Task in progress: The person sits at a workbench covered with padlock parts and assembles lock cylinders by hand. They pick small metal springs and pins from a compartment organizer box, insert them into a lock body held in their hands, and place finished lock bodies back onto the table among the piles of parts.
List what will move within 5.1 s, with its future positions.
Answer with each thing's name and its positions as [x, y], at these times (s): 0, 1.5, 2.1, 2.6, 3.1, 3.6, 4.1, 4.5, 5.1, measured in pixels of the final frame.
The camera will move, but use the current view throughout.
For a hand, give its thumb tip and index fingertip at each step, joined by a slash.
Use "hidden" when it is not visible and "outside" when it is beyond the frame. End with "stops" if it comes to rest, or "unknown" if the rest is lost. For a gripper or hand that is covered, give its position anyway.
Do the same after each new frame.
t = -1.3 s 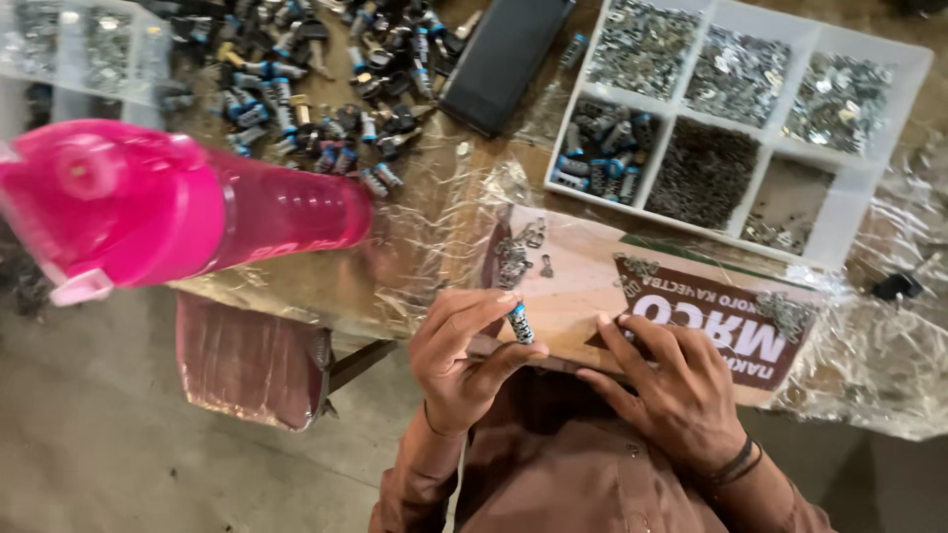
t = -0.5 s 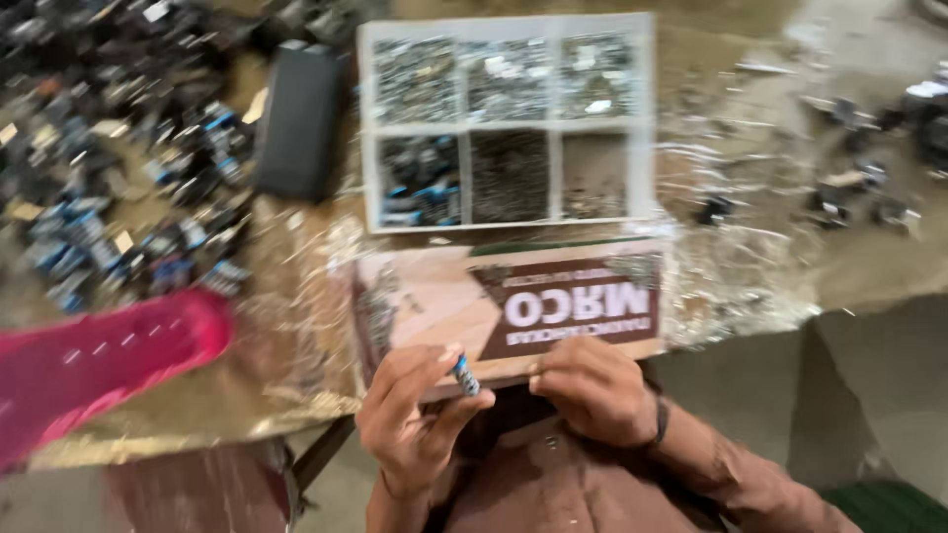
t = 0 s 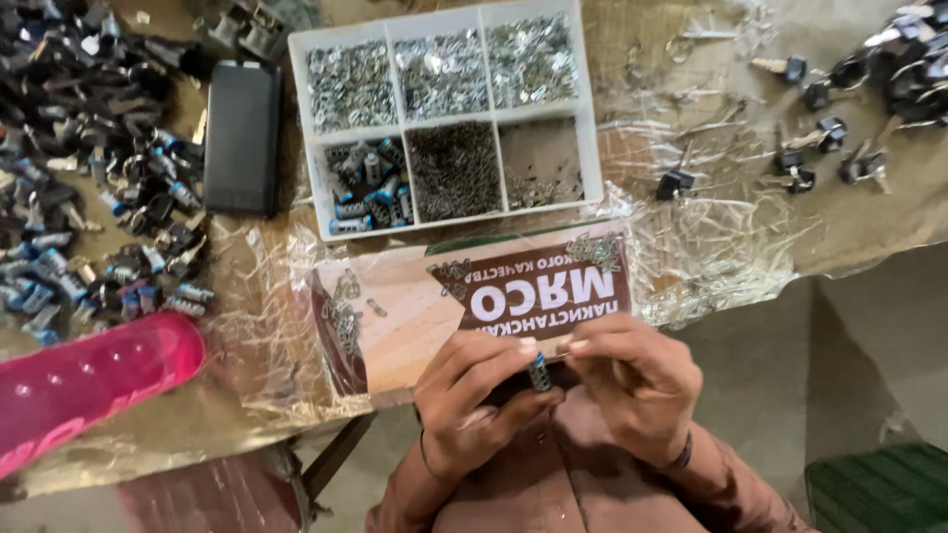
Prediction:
lock cylinder with blue cap: [538, 372] [530, 339] [389, 339] [400, 355] [444, 372] [489, 398] [495, 401] [506, 403] [445, 375]
left hand: [558, 395]/[529, 348] [533, 358]/[519, 318] [413, 354]/[372, 319] [424, 368]/[384, 333] [464, 390]/[432, 352] [503, 419]/[475, 378] [510, 424]/[485, 379] [517, 428]/[498, 376] [466, 396]/[433, 351]
right hand: [576, 355]/[581, 347] [553, 342]/[549, 313] [485, 351]/[485, 285] [487, 362]/[488, 293] [532, 374]/[527, 350] [543, 390]/[542, 386] [521, 385]/[522, 380] [525, 384]/[529, 381] [512, 350]/[511, 308]

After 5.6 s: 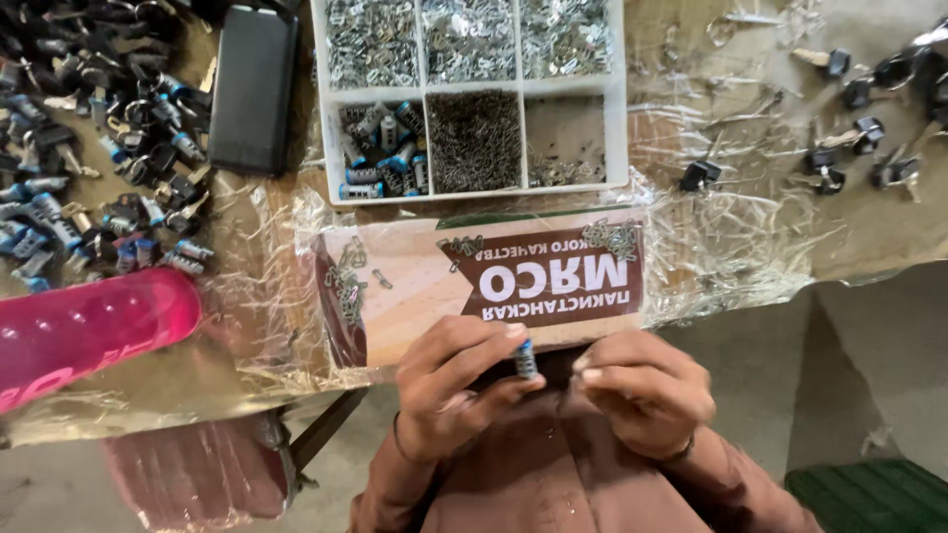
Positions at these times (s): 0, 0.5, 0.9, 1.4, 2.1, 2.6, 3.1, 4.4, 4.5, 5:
lock cylinder with blue cap: [524, 360] [534, 358] [530, 352] [513, 319] [550, 335] [538, 346] [542, 350] [486, 365] [495, 367] [499, 364]
left hand: [539, 381]/[515, 335] [543, 379]/[520, 337] [541, 378]/[521, 336] [529, 343]/[500, 300] [555, 359]/[538, 314] [548, 368]/[527, 323] [550, 370]/[537, 335] [503, 387]/[472, 347] [509, 389]/[480, 345] [513, 388]/[484, 348]
right hand: [578, 376]/[587, 372] [555, 350]/[558, 346] [549, 362]/[547, 338] [552, 303]/[598, 239] [589, 348]/[600, 333] [575, 355]/[572, 337] [562, 360]/[560, 343] [540, 378]/[536, 367] [537, 392]/[529, 379] [552, 344]/[558, 339]

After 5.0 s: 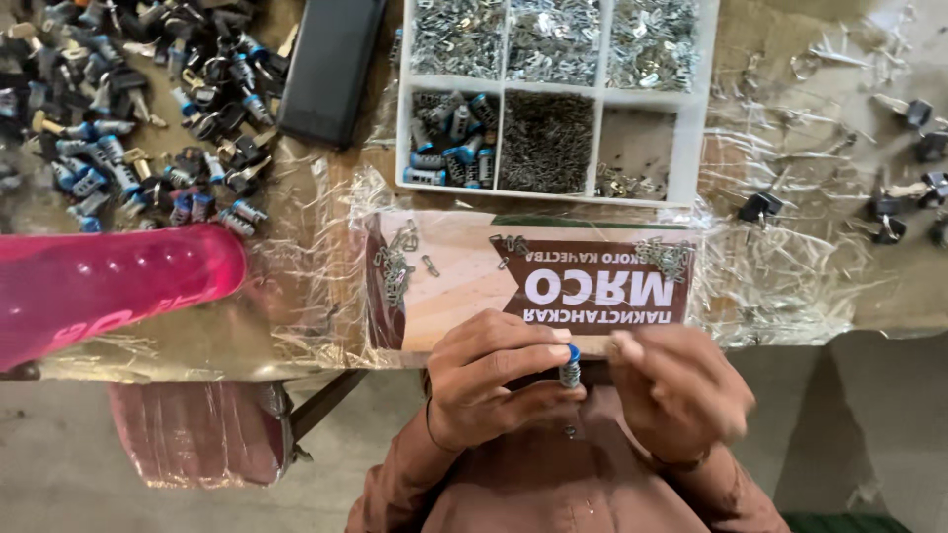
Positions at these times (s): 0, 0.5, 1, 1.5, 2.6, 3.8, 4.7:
lock cylinder with blue cap: [570, 366] [577, 367] [569, 364] [568, 356] [589, 367] [575, 347] [556, 362]
black-headed keys on ring: [760, 207] [760, 207] [760, 207] [760, 207] [760, 207] [760, 221] [603, 349]
left hand: [578, 392]/[560, 347] [581, 389]/[569, 348] [584, 392]/[561, 346] [582, 382]/[560, 336] [594, 387]/[581, 342] [569, 357]/[573, 336] [550, 366]/[552, 351]
right hand: [612, 353]/[623, 349] [593, 384]/[599, 369] [615, 298]/[656, 256] [587, 347]/[609, 296] [600, 382]/[611, 363] [751, 239]/[778, 224] [589, 373]/[589, 338]

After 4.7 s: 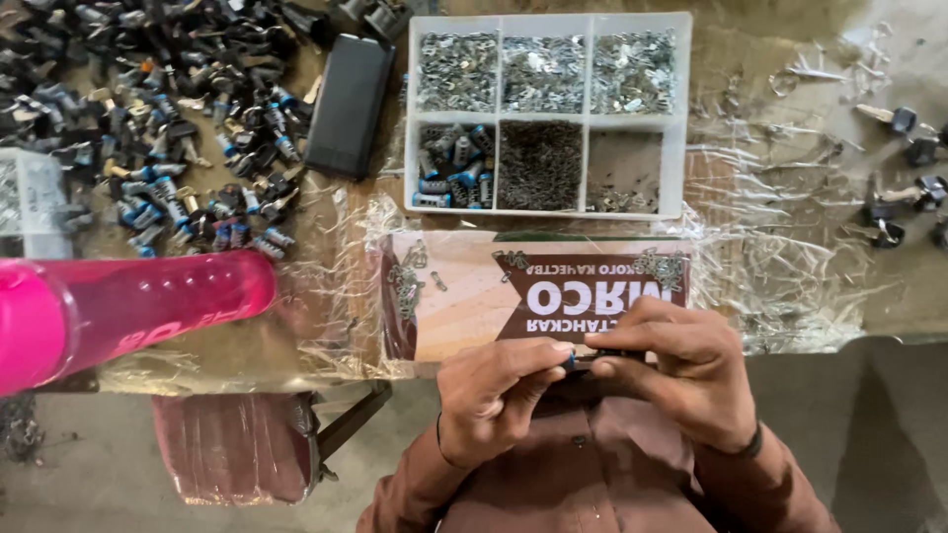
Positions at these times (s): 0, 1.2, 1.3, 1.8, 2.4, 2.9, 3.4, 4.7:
lock cylinder with blue cap: [563, 361] [538, 359] [541, 358] [440, 337] [512, 332] [514, 332] [527, 346] [511, 331]
black-headed keys on ring: [616, 354] [586, 350] [580, 352] [653, 310] [582, 300] [600, 267] stops
left hand: [558, 366]/[558, 349] [541, 366]/[526, 343] [538, 369]/[531, 347] [429, 341]/[419, 328] [515, 341]/[505, 323] [519, 342]/[505, 314] [527, 356]/[515, 324] [515, 341]/[501, 310]
right hand: [599, 374]/[596, 339] [572, 365]/[571, 339] [570, 369]/[568, 341] [655, 321]/[656, 295] [567, 293]/[563, 282] [547, 344]/[548, 319] [552, 356]/[552, 341] [558, 350]/[557, 346]

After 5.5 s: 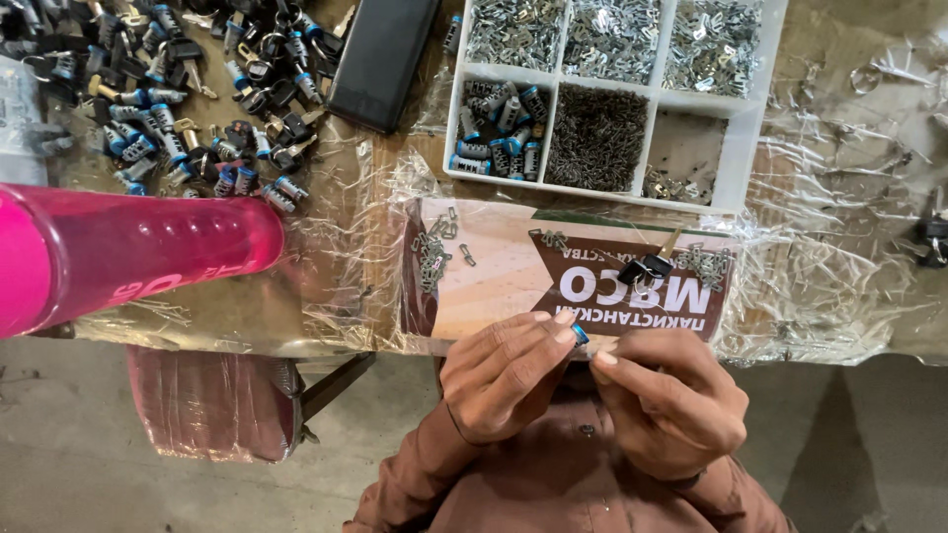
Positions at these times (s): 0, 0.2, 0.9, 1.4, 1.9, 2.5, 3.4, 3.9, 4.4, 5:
black-headed keys on ring: [644, 269] [644, 269] [644, 269] [649, 333] [609, 340] hidden hidden hidden hidden hidden
left hand: [565, 343]/[564, 328] [563, 354]/[570, 332] [565, 337]/[569, 319] [573, 342]/[570, 318] [580, 352]/[582, 335] [556, 344]/[514, 288] [590, 339]/[570, 320] [566, 244]/[531, 228] [547, 105]/[548, 91] [597, 207]/[586, 174]
right hand: [593, 359]/[607, 350] [589, 359]/[618, 360] [634, 301]/[685, 284] [650, 346]/[661, 323] [608, 351]/[605, 328] [816, 214]/[837, 140] [769, 398]/[805, 344] [719, 394]/[733, 354] [649, 371]/[652, 354] outside/[676, 528]

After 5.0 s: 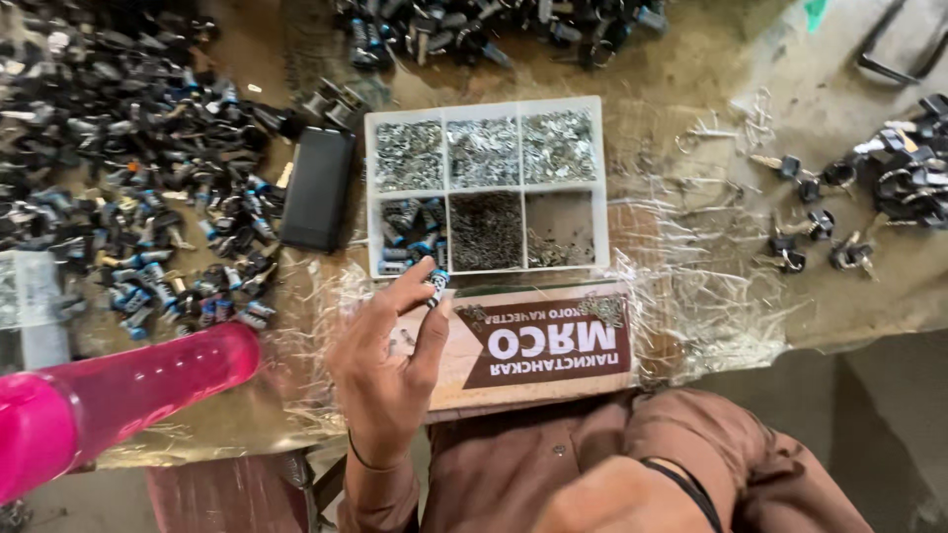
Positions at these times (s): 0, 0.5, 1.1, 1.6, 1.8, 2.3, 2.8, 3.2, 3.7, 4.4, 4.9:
lock cylinder with blue cap: [436, 287] [511, 327] [561, 305] [548, 313] [530, 300] [470, 235] [447, 221] [442, 215] stops
left hand: [443, 308]/[426, 288] [525, 345]/[503, 327] [442, 345]/[397, 316] [390, 307]/[350, 276] [478, 332]/[462, 306] [482, 261]/[463, 216] [458, 241]/[437, 197] [463, 226]/[431, 193] [460, 212]/[429, 182] stops
right hand: outside [529, 330]/[518, 304] [575, 305]/[567, 286] [557, 313]/[551, 287] [539, 308]/[536, 277] [499, 227]/[497, 198] [480, 205]/[473, 193] [476, 205]/[477, 208] [468, 195]/[470, 194] [472, 199]/[471, 203] [480, 199]/[482, 208]

